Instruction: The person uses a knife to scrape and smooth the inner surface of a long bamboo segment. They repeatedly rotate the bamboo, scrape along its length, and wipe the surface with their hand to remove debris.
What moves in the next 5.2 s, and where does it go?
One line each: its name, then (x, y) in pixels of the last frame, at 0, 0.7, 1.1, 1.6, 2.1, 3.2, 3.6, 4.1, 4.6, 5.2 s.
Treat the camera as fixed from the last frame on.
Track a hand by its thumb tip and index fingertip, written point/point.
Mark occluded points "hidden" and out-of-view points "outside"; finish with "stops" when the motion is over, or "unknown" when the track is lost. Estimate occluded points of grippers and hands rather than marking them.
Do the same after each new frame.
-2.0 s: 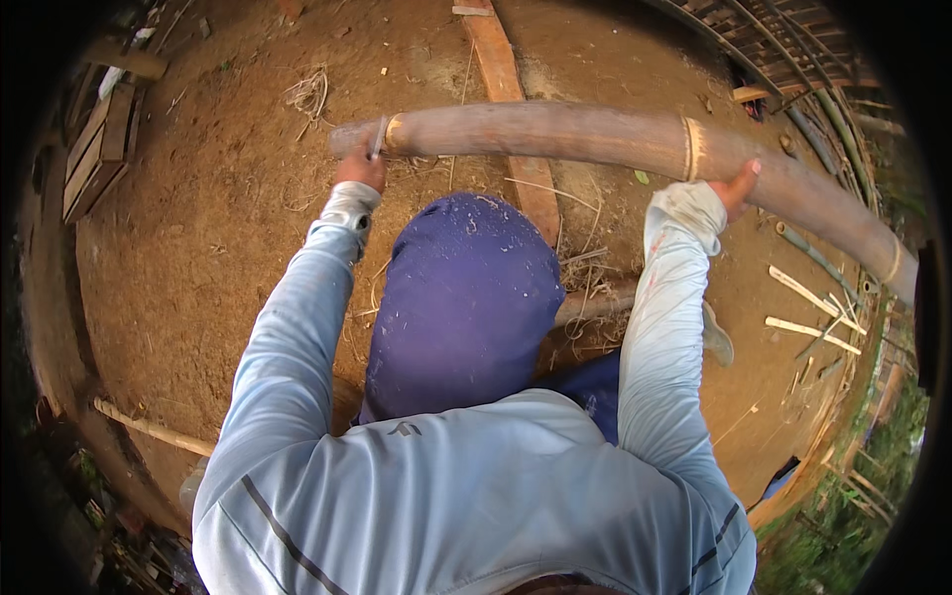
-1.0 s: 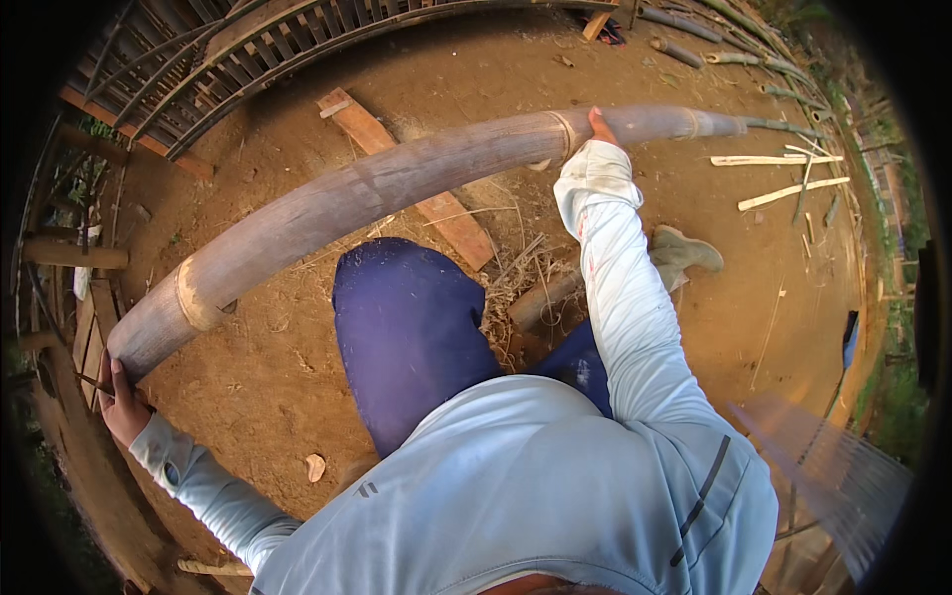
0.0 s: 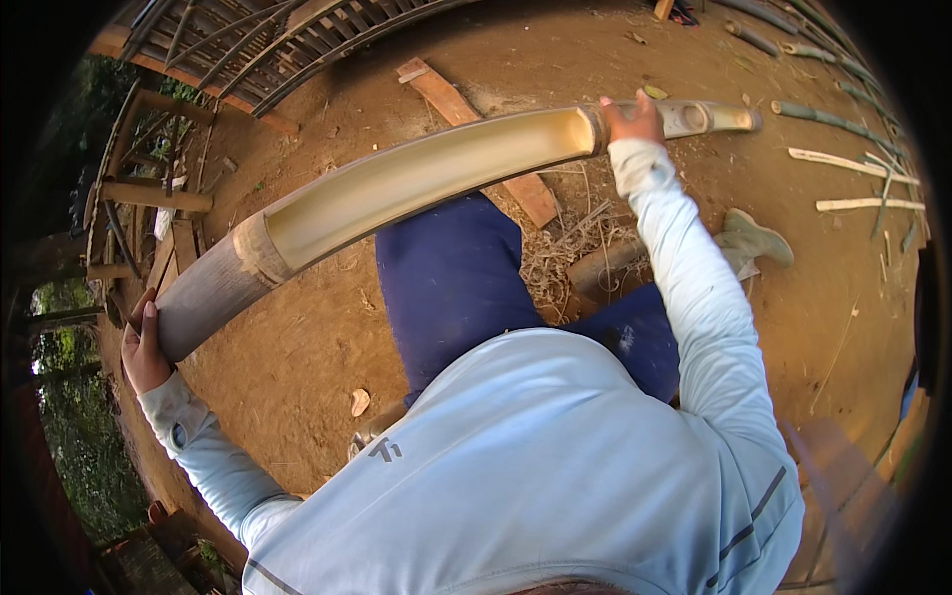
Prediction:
long bamboo segment with cut-out openings: (565, 134) (607, 129) (624, 130) (520, 175) (468, 189) (555, 177) (508, 194) (541, 194) (515, 198) (509, 197)
small knife with black handle: hidden hidden hidden hidden (131, 317) (352, 168) (349, 163) (342, 174) (306, 165) (379, 196)
left hand: (146, 306)/(151, 292) (139, 309)/(144, 293) (132, 326)/(127, 322) (36, 353)/(39, 335) (78, 331)/(85, 312) (288, 133)/(366, 124) (294, 131)/(357, 125) (278, 131)/(332, 124) (222, 129)/(298, 110) (388, 220)/(389, 180)
right hand: (596, 98)/(621, 96) (477, 198)/(483, 179) (537, 181)/(542, 162) (438, 258)/(448, 244) (458, 244)/(444, 221) (441, 264)/(434, 185) (517, 218)/(531, 164) (573, 200)/(579, 151) (554, 166)/(547, 148) (535, 175)/(547, 153)

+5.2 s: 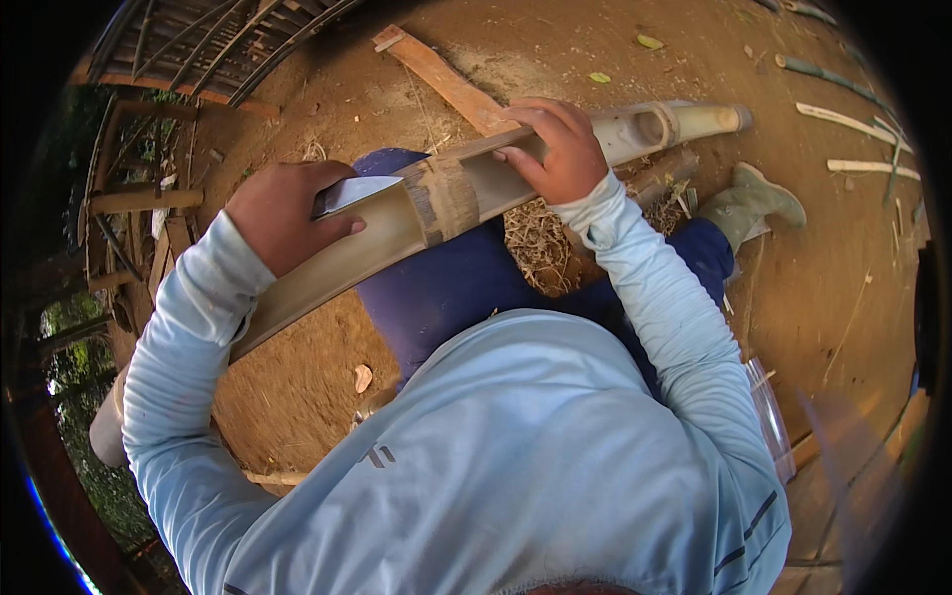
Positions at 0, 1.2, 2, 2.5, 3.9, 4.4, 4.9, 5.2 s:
long bamboo segment with cut-out openings: (469, 186) (505, 198) (502, 198) (504, 199) (514, 204) (514, 203) (511, 205) (506, 197)
small knife with black handle: (335, 198) (366, 249) (352, 234) (343, 223) (364, 255) (367, 256) (363, 252) (357, 240)
left hand: (346, 222)/(345, 177) (340, 263)/(367, 212) (332, 253)/(359, 205) (332, 244)/(348, 203) (338, 270)/(367, 219) (337, 270)/(366, 220) (334, 270)/(363, 219) (336, 260)/(362, 214)
right hand: (506, 151)/(518, 125) (525, 257)/(532, 198) (499, 250)/(513, 184) (556, 219)/(571, 181) (605, 222)/(628, 168) (608, 221)/(623, 179) (558, 238)/(572, 189) (517, 267)/(513, 216)

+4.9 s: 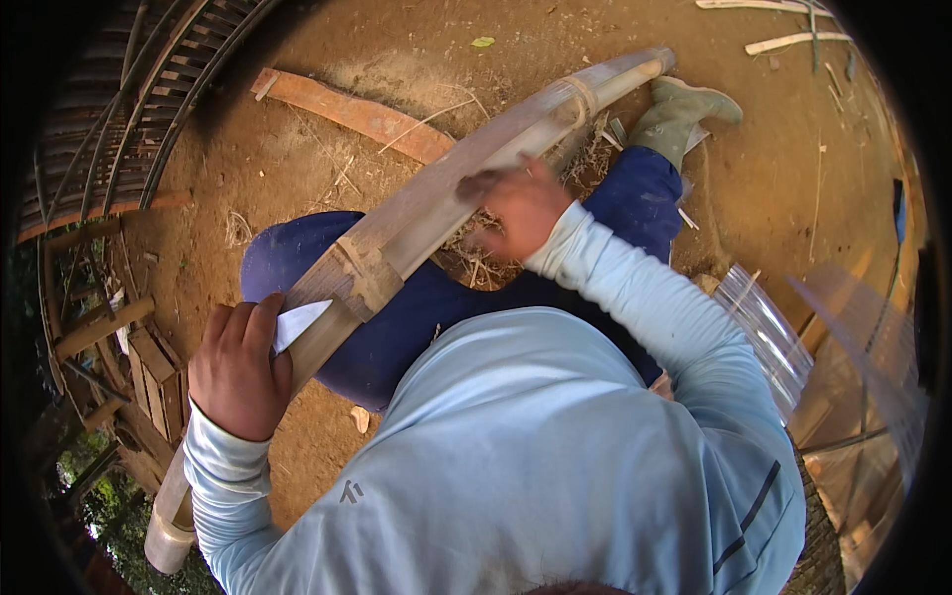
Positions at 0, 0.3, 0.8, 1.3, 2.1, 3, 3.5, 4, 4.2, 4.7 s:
long bamboo segment with cut-out openings: (414, 223) (403, 218) (395, 213) (397, 219) (408, 194) (381, 216) (382, 236) (403, 211) (402, 205) (389, 216)
small knife with black handle: (287, 329) (277, 320) (262, 306) (254, 294) (256, 290) (260, 289) (273, 302) (273, 297) (273, 298) (262, 288)
left hand: (268, 356)/(274, 297) (265, 346)/(271, 292) (271, 329)/(259, 286) (272, 323)/(255, 285) stops
right hand: (486, 228)/(484, 172) (452, 274)/(430, 224) (404, 303)/(390, 261) (467, 221)/(450, 182) (391, 312)/(364, 259) (349, 261)/(352, 253) (364, 253)/(373, 259) (391, 297)/(376, 258) (377, 304)/(361, 278) (415, 255)/(397, 214)

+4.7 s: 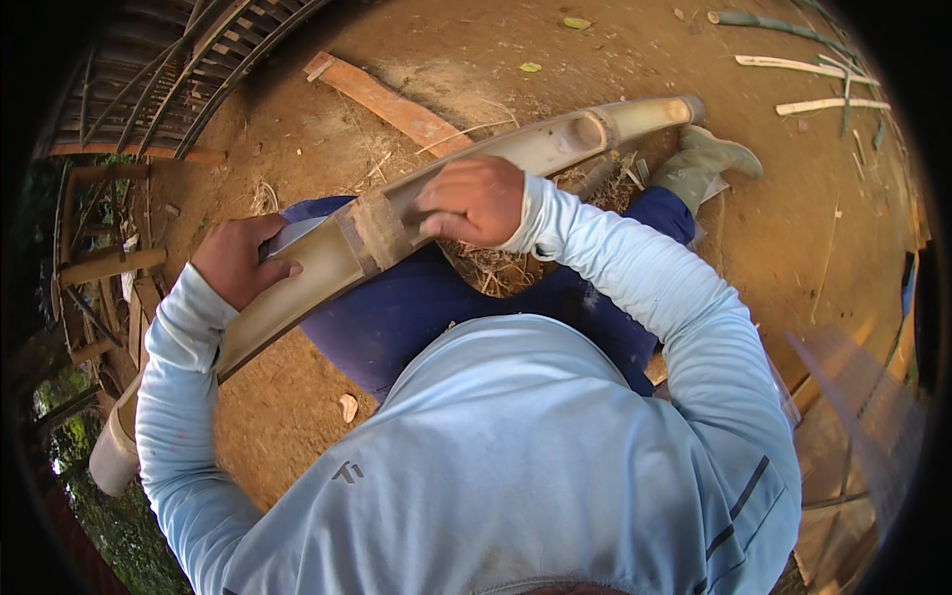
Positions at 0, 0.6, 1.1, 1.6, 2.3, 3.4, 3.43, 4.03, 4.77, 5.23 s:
long bamboo segment with cut-out openings: (416, 198) (412, 204) (413, 206) (409, 199) (438, 194) (441, 193) (442, 191) (444, 192) (444, 192) (445, 213)
small knife with black handle: (283, 239) (277, 232) (280, 233) (280, 237) (293, 236) (292, 255) (293, 255) (293, 258) (252, 260) (106, 335)
left hand: (289, 272)/(280, 235) (287, 257)/(278, 237) (287, 257)/(277, 239) (288, 256)/(280, 239) (293, 257)/(285, 230) (271, 267)/(288, 233) (270, 267)/(288, 232) (275, 270)/(287, 231) (266, 276)/(244, 256) (123, 319)/(120, 337)
right hand: (433, 237)/(424, 198) (377, 191)/(347, 148) (400, 197)/(403, 152) (436, 182)/(431, 129) (559, 135)/(587, 108) (520, 111)/(533, 139) (519, 122)/(529, 142) (533, 146)/(553, 167) (575, 109)/(569, 134) (567, 118)/(557, 127)

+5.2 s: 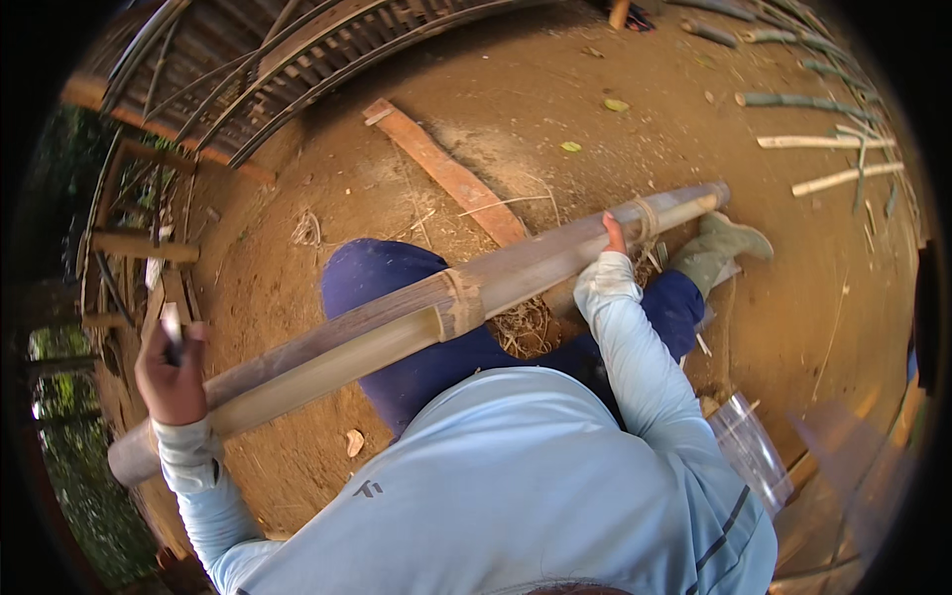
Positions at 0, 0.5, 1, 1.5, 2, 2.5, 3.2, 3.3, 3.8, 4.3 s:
long bamboo segment with cut-out openings: (491, 283) (471, 296) (476, 281) (474, 151) (504, 206) (493, 216) (481, 192) (472, 187) (454, 150) (487, 151)
small knife with black handle: (173, 336) (151, 514) (137, 481) (173, 353) (254, 331) (242, 351) (251, 329) (239, 310) (234, 297) (231, 316)
left hand: (194, 327)/(186, 341) (135, 489)/(138, 486) (122, 468)/(125, 439) (136, 344)/(153, 322) (222, 324)/(230, 306) (226, 342)/(238, 327) (214, 329)/(228, 312) (205, 312)/(222, 288) (201, 287)/(212, 273) (202, 303)/(214, 293)
right hand: (607, 216)/(596, 219) (606, 220)/(610, 235) (619, 208)/(615, 211) (655, 122)/(636, 116) (604, 157)/(584, 177) (576, 164)/(563, 177) (556, 157)/(556, 175) (551, 151)/(553, 169) (539, 91)/(544, 103) (647, 105)/(617, 94)

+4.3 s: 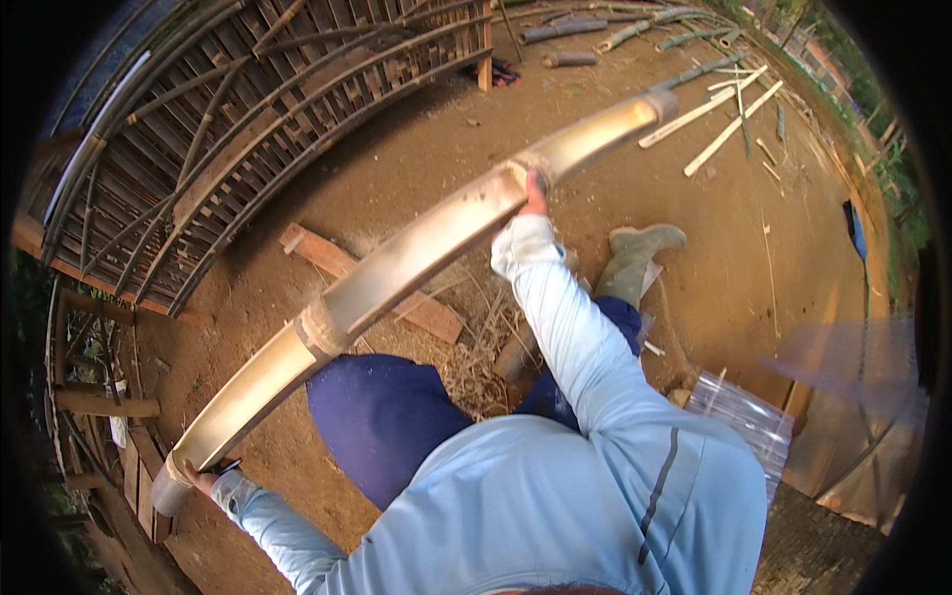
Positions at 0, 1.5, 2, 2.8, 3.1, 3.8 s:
long bamboo segment with cut-out openings: (409, 260) (353, 368) (315, 378) (344, 362) (350, 349) (353, 340)
small knife with black handle: (217, 467) (266, 466) (301, 456) (275, 450) (261, 446) (301, 372)
left hand: (185, 459)/(194, 448) (225, 456)/(226, 442) (254, 458)/(263, 449) (292, 504)/(308, 507) (279, 420)/(254, 413) (342, 384)/(318, 346)
right hand: (537, 170)/(508, 168) (518, 277)/(489, 269) (548, 160)/(531, 149) (487, 174)/(473, 147) (479, 179)/(469, 160) (404, 354)/(391, 299)

